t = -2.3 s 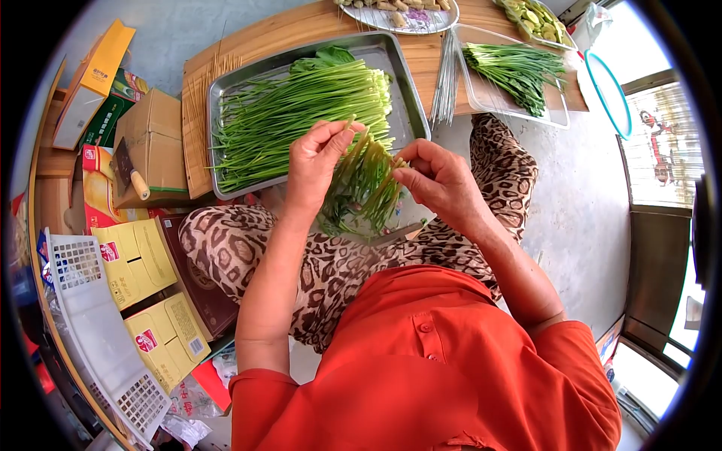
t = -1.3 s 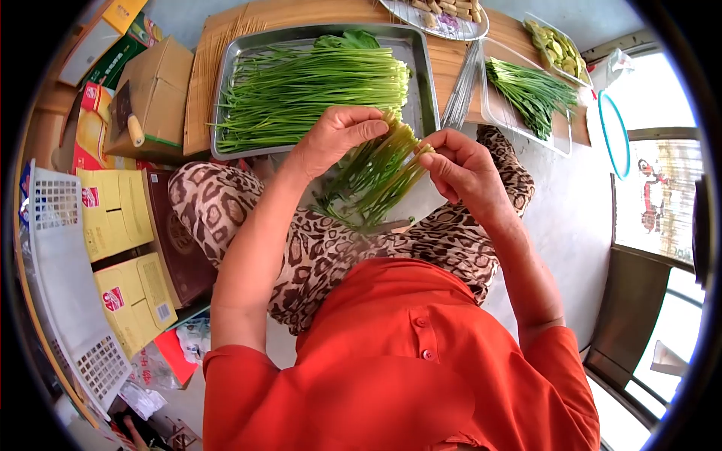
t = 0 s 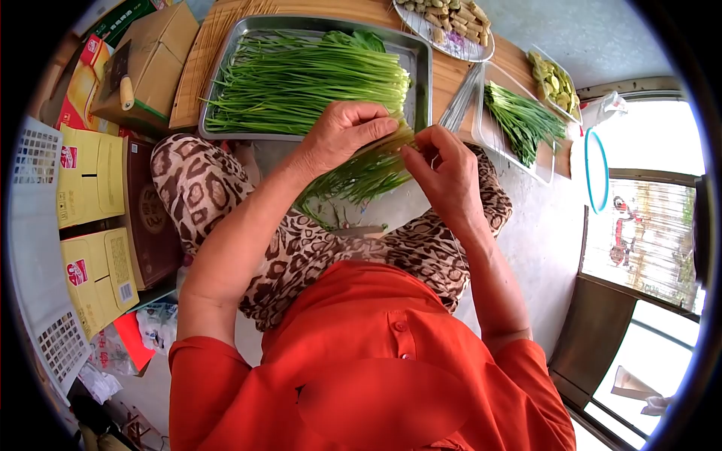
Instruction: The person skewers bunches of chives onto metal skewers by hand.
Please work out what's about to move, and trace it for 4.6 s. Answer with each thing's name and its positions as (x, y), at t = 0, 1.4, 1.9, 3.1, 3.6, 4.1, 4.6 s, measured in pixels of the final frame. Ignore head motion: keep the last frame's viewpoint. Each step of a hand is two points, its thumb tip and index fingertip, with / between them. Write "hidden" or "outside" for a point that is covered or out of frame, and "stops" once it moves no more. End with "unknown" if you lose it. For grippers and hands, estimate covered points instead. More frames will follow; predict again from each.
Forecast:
large bunch of chives on a metal skewer: (363, 171) (362, 163) (362, 162) (360, 167) (413, 142) (618, 109) (533, 114)
left hand: (395, 124)/(387, 135) (393, 146)/(393, 137) (394, 137)/(396, 129) (388, 133)/(399, 130) (390, 170)/(397, 154) (376, 201)/(378, 189) (369, 196)/(372, 182)
right hand: (406, 155)/(422, 150) (429, 169)/(423, 170) (430, 165)/(423, 167) (434, 173)/(425, 178) (516, 190)/(502, 195) (659, 158)/(653, 143) (505, 114)/(500, 114)

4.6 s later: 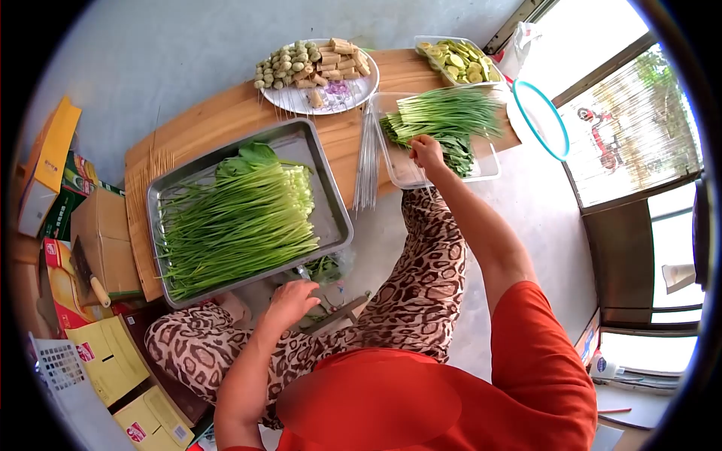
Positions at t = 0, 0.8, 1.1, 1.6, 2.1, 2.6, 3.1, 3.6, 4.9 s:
thin metal skewer: hidden hidden hidden hidden hidden (377, 193) (376, 216) (383, 206) (334, 307)
left hand: (318, 302)/(317, 287) (306, 308)/(308, 289) (267, 281)/(267, 259) (268, 285)/(266, 264) unknown
right hand: (413, 140)/(409, 143) (410, 162)/(411, 162) (416, 184)/(416, 184) (397, 189)/(402, 191) (373, 205)/(373, 211) (378, 211)/(380, 217) (373, 233)/(377, 238) (378, 202)/(379, 205) (328, 315)/(324, 301)

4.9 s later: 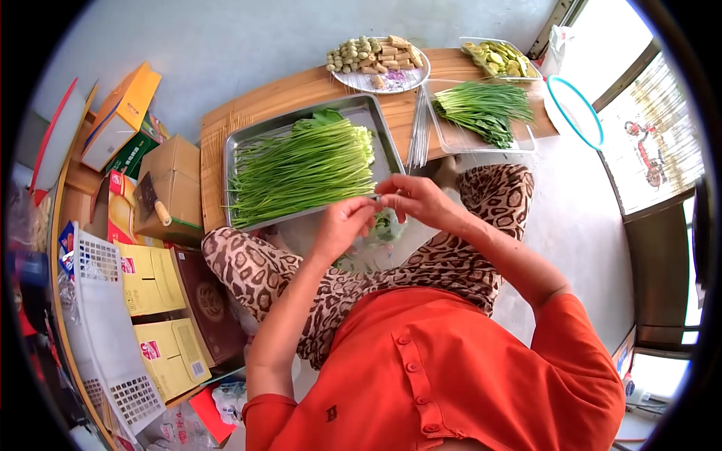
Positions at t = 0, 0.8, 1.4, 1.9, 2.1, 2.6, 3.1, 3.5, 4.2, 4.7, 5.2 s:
thin metal skewer: (389, 200) (409, 156) (412, 154) (407, 161) (408, 165) (401, 190) (411, 198) (404, 189) (424, 194) (430, 199) (430, 201)
small bunch of chives: hidden hidden (305, 132) (270, 105) (248, 91) (365, 204) (367, 203) (371, 204) (361, 202) stops
left hand: (373, 208)/(379, 209) (339, 136)/(339, 119) (335, 129)/(332, 123) (256, 70)/(253, 70) (246, 51)/(245, 52) (362, 156)/(366, 160) (355, 156)/(361, 163) (377, 160)/(376, 162) (350, 155)/(351, 155) stops
right hand: (383, 201)/(381, 197) (402, 123)/(395, 132) (404, 127)/(398, 138) (396, 132)/(391, 142) (395, 131)/(389, 141) (382, 145)/(378, 152) (382, 152)/(385, 158) (380, 152)/(383, 160) (381, 162)/(370, 168) (382, 169)/(366, 166) (385, 172)/(365, 166)

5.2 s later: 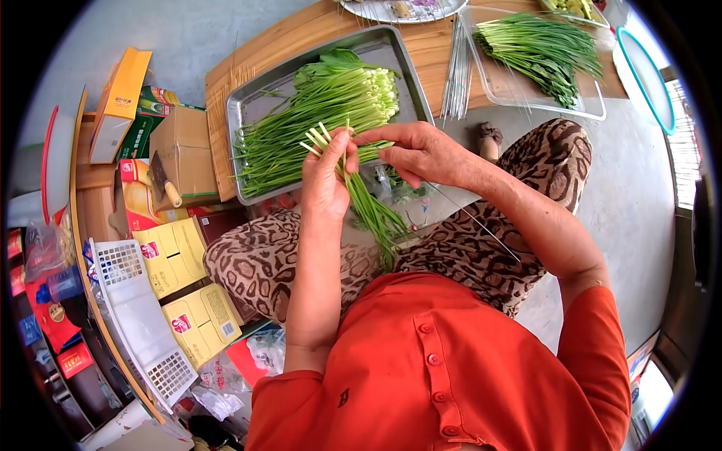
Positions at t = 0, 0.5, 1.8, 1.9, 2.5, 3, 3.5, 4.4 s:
thin metal skewer: (449, 198) (449, 196) (443, 176) (444, 178) (445, 179) stops
small bunch of chives: (360, 194) (358, 195) (338, 194) (347, 195) (350, 199) (339, 202) (351, 204) (364, 196)
left hand: (343, 134)/(348, 132) (346, 136)/(348, 133) (335, 134)/(344, 123) (342, 134)/(354, 123) (344, 133)/(361, 125) (344, 136)/(360, 129) (370, 149)/(377, 147) (376, 142)/(380, 144)
right hand: (386, 155)/(360, 144) (387, 155)/(361, 145) (382, 141)/(384, 149) (379, 144)/(378, 151) unknown

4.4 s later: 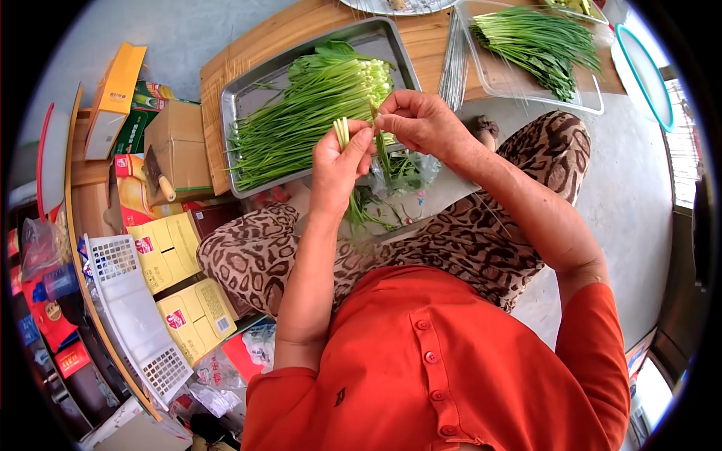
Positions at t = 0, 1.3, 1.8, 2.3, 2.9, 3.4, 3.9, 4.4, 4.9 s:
small bunch of chives: (357, 186) (350, 193) (351, 194) (360, 181) (379, 177) (369, 178) (357, 185) (362, 183) (376, 168)
left hand: (369, 130)/(373, 133) (328, 120)/(340, 116) (332, 122)/(343, 117) (350, 126)/(351, 121) (381, 137)/(371, 133) (349, 130)/(354, 128) (326, 129)/(330, 128) (334, 129)/(337, 126) (322, 127)/(331, 121)
right hand: (378, 121)/(383, 127) (375, 132)/(370, 143) (376, 132)/(372, 143) (376, 125)/(378, 136) (374, 129)/(376, 133) (380, 118)/(377, 131) (373, 137)/(370, 149) (376, 136)/(373, 148) (377, 134)/(375, 146)

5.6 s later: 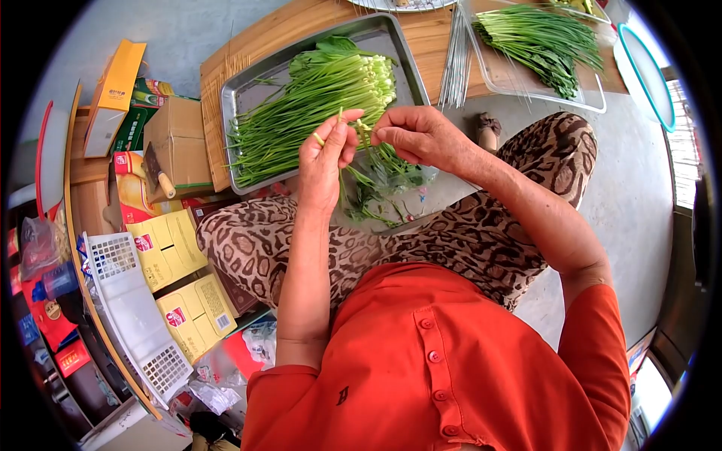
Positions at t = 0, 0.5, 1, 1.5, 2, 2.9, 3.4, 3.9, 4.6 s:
small bunch of chives: (372, 171) (375, 171) (377, 167) (387, 159) (389, 160) (373, 167) (373, 168) (374, 166) (378, 164)
left hand: (343, 121)/(360, 113) (343, 123)/(360, 115) (351, 126)/(365, 119) (336, 130)/(334, 118) (370, 137)/(361, 120) (334, 119)/(341, 112) (336, 120)/(345, 113) (338, 121)/(345, 116) (351, 128)/(355, 121)
right hand: (380, 134)/(381, 147) (378, 135)/(377, 145) (379, 134)/(378, 146) (377, 128)/(379, 136) (382, 125)/(385, 132) (382, 133)/(381, 145) stops

